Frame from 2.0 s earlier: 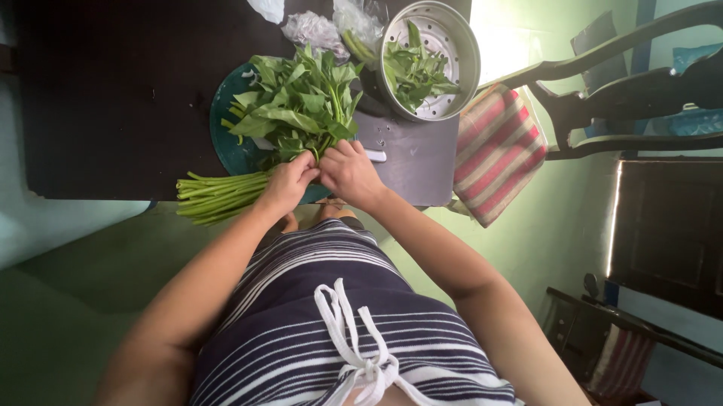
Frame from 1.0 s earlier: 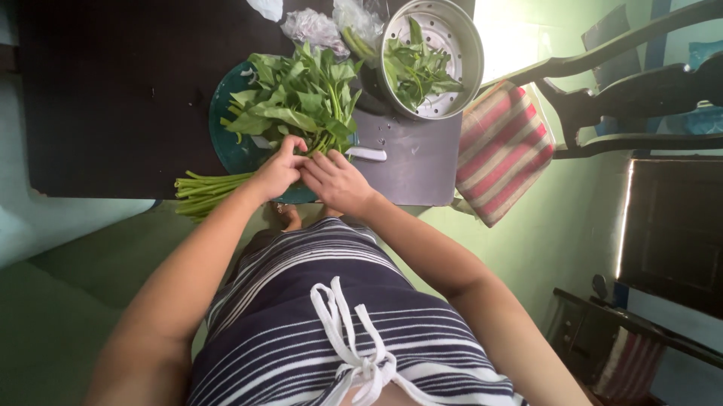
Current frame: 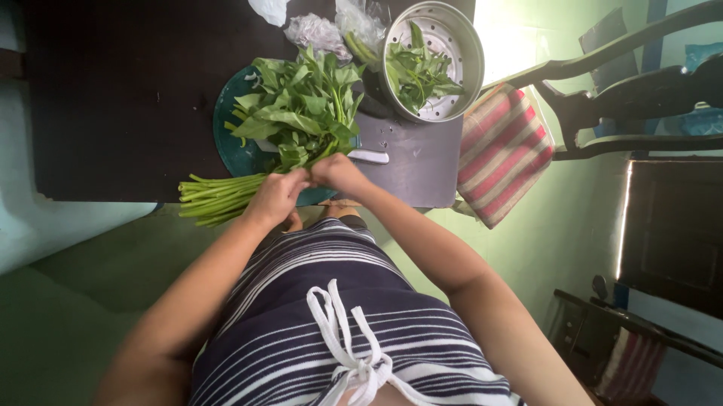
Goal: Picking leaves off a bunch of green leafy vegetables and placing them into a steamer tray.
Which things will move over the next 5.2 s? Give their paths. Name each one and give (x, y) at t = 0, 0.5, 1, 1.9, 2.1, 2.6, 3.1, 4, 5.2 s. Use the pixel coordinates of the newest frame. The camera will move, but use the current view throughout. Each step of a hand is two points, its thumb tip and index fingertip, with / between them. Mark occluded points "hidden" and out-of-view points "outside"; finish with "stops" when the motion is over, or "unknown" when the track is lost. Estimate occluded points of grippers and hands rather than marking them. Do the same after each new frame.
left hand: (305, 181)/(309, 176) (268, 182)/(270, 175) (290, 198)/(298, 169) (310, 171)/(311, 169) (310, 174)/(312, 173) (285, 155)/(287, 155) (326, 178)/(324, 161) (320, 173)/(318, 165) (330, 185)/(329, 175)
right hand: (318, 173)/(321, 181) (423, 68)/(429, 42) (324, 168)/(315, 161) (317, 157)/(314, 159) (315, 151)/(322, 159) (424, 75)/(445, 59) (338, 171)/(339, 163) (331, 167)/(326, 165) (356, 132)/(352, 144)

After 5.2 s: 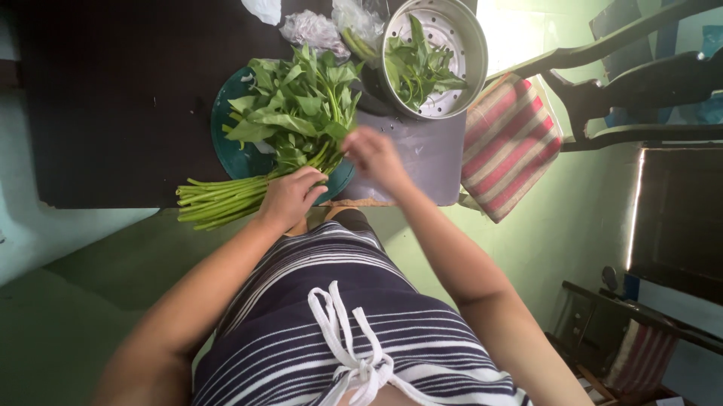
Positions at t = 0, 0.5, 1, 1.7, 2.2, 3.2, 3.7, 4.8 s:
bunch of green leafy vegetables: (287, 129) (269, 130) (255, 125) (244, 137) (243, 138) (241, 132) (242, 132) (244, 139)
left hand: (326, 189)/(325, 179) (308, 172)/(305, 167) (307, 157)/(291, 149) (293, 179)/(280, 164) (294, 165)/(288, 168) (316, 167)/(313, 160) (315, 170)/(307, 153) (324, 166)/(321, 162)
right hand: (351, 136)/(347, 148) (432, 81)/(440, 69) (364, 119)/(367, 123) (297, 174)/(287, 156) (349, 141)/(336, 146) (349, 145)/(351, 130) (352, 170)/(344, 127) (330, 168)/(332, 160)

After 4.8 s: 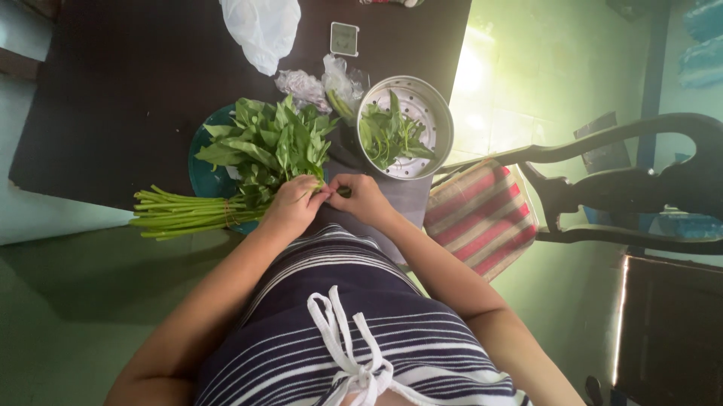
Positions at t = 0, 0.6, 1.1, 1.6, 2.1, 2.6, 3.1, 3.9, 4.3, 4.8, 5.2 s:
left hand: (327, 194)/(325, 190) (335, 190)/(325, 182) (320, 179)/(315, 175) (322, 177)/(316, 173) (319, 178)/(320, 178) (318, 180)/(322, 176) (304, 195)/(305, 182) (309, 190)/(303, 192) (307, 193)/(304, 192) (306, 189)/(307, 187) (306, 194)/(308, 194)
right hand: (330, 198)/(333, 192) (383, 142)/(383, 126) (336, 158)/(327, 157) (376, 141)/(368, 138) (335, 178)/(322, 163) (342, 166)/(336, 168) (385, 139)/(394, 118) (313, 195)/(314, 184) (315, 195)/(316, 188) (314, 192)/(310, 180) (313, 192)/(317, 186)

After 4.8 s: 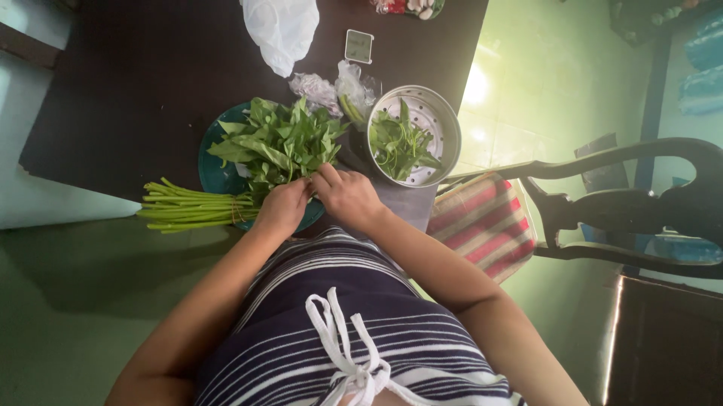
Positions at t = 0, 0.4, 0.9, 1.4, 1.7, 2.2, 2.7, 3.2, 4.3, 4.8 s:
left hand: (310, 187)/(311, 185) (309, 192)/(311, 193) (311, 200)/(308, 188) (315, 195)/(306, 184) (309, 179)/(303, 176) (283, 200)/(287, 194) (295, 192)/(293, 187) (296, 188)/(295, 185) (286, 204)/(281, 188) (290, 201)/(287, 195)
right hand: (318, 191)/(315, 178) (317, 190)/(321, 185) (403, 129)/(409, 125) (362, 158)/(363, 149) (353, 172)/(351, 168) (342, 180)/(341, 167) (308, 196)/(298, 179) (316, 174)/(311, 173) (375, 153)/(372, 143) (301, 201)/(303, 196)

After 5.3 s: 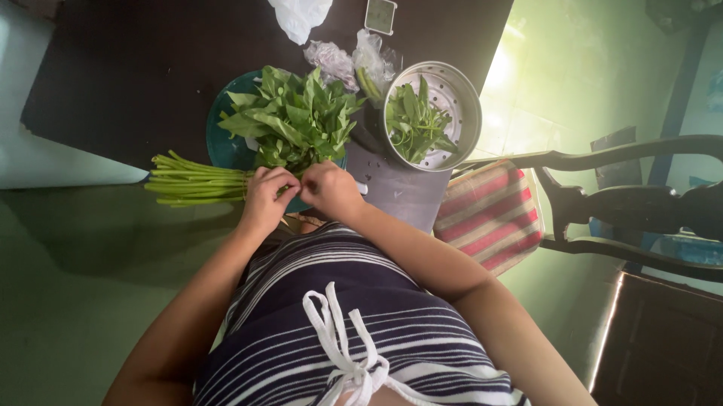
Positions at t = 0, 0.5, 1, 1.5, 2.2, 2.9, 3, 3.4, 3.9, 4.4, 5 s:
left hand: (297, 190)/(296, 186) (290, 179)/(293, 176) (303, 182)/(298, 180) (286, 166)/(271, 162) (299, 197)/(301, 178) (307, 186)/(304, 168) (305, 186)/(296, 180) (305, 185)/(304, 179) (302, 178)/(314, 157) (321, 171)/(323, 161) (325, 182)/(328, 176)
right hand: (304, 190)/(307, 186) (397, 125)/(394, 121) (404, 142)/(408, 126) (357, 172)/(354, 169) (313, 173)/(311, 169) (306, 182)/(301, 167) (309, 182)/(305, 165) (311, 178)/(311, 159) (363, 170)/(367, 149) (344, 189)/(342, 176) (343, 180)/(343, 177)

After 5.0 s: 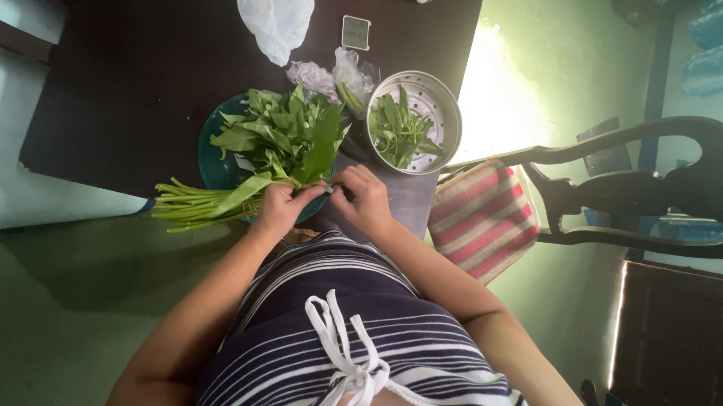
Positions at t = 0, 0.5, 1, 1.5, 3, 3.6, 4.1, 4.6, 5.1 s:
left hand: (319, 190)/(322, 185) (326, 196)/(325, 195) (329, 191)/(333, 197) (318, 190)/(317, 189) (330, 192)/(300, 138) (316, 175)/(320, 175) (305, 169)/(317, 194) (316, 183)/(318, 171) (301, 175)/(307, 167)
right hand: (336, 187)/(336, 183) (355, 175)/(351, 180) (371, 149)/(367, 132) (328, 192)/(326, 180) (343, 160)/(340, 159) (330, 160)/(340, 158) (321, 180)/(318, 159) (329, 167)/(321, 164) (360, 160)/(357, 169)

